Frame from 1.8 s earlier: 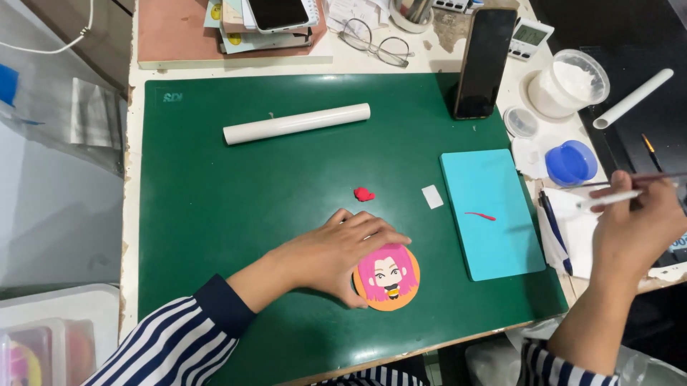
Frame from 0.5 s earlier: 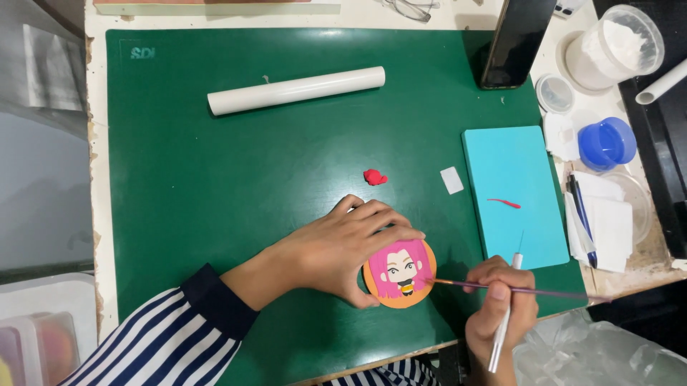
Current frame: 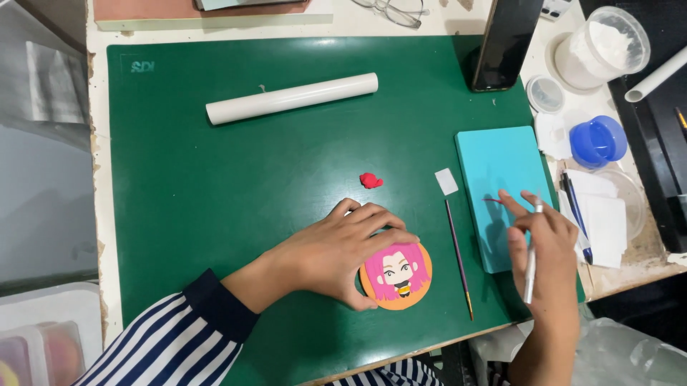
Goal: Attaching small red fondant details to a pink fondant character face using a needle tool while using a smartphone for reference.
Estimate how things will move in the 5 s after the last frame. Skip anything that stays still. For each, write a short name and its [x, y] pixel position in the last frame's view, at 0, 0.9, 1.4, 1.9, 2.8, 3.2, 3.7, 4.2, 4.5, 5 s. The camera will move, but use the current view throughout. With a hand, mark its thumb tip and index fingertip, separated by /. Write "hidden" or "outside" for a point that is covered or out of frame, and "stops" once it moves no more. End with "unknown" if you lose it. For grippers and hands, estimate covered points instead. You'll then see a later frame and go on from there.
silver craft knife: [532, 252] [538, 220] [541, 233] [523, 261] [524, 263] [491, 248] [539, 248] [521, 283] [537, 276] [516, 289]
thin red fondant strip: [497, 200] [505, 187] [503, 214] [490, 218] [466, 227] [469, 224] [504, 230] [502, 229] [502, 228] [507, 233]
right hand: [513, 228]/[511, 229] [516, 208]/[531, 216] [518, 224]/[540, 233] [492, 245]/[517, 257] [483, 247]/[519, 262] [464, 235]/[489, 250] [520, 240]/[536, 250] [495, 255]/[518, 279] [522, 261]/[529, 244] [497, 249]/[510, 247]

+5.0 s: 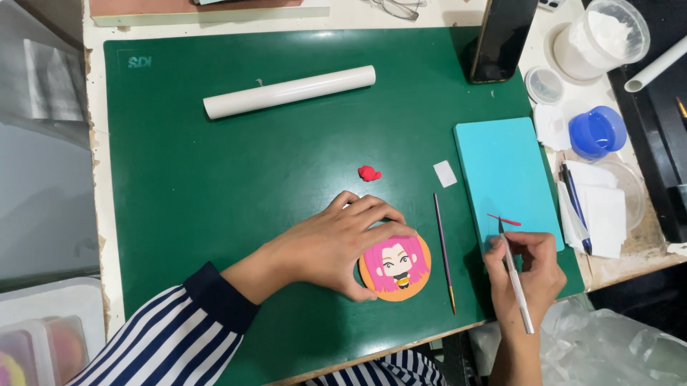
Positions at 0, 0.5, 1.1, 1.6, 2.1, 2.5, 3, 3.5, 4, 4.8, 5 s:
silver craft knife: [515, 279] [506, 273] [488, 270] [511, 275] [436, 335] [424, 332] [422, 332] [422, 333] [430, 333] [445, 330] [456, 332]
left hand: [374, 300]/[411, 235] [375, 300]/[410, 235] [375, 300]/[409, 234] [375, 300]/[409, 235] [386, 277]/[402, 258] [388, 280]/[373, 277] [392, 280]/[389, 272] [395, 284]/[395, 267] [391, 279]/[386, 271] [393, 271]/[385, 273] [393, 276]/[412, 257]
right hand: [496, 240]/[509, 238] [492, 241]/[503, 243] [484, 246]/[494, 244] [500, 244]/[499, 239] [419, 297]/[424, 297] [411, 296]/[415, 299] [412, 294]/[414, 300] [410, 295]/[413, 300] [413, 299]/[419, 299] [432, 295]/[437, 295] [445, 297]/[451, 294]

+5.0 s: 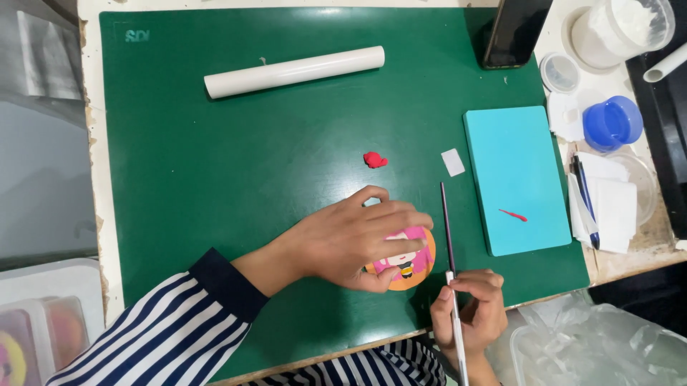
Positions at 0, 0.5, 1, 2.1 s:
silver craft knife: [457, 324] [447, 315] stops
left hand: [395, 266]/[416, 248] [391, 297]/[425, 218] [393, 296]/[425, 217] [395, 269]/[389, 265]
right hand: [448, 289]/[454, 286] [431, 308]/[414, 287] [437, 299]/[421, 284] [436, 294]/[420, 282]

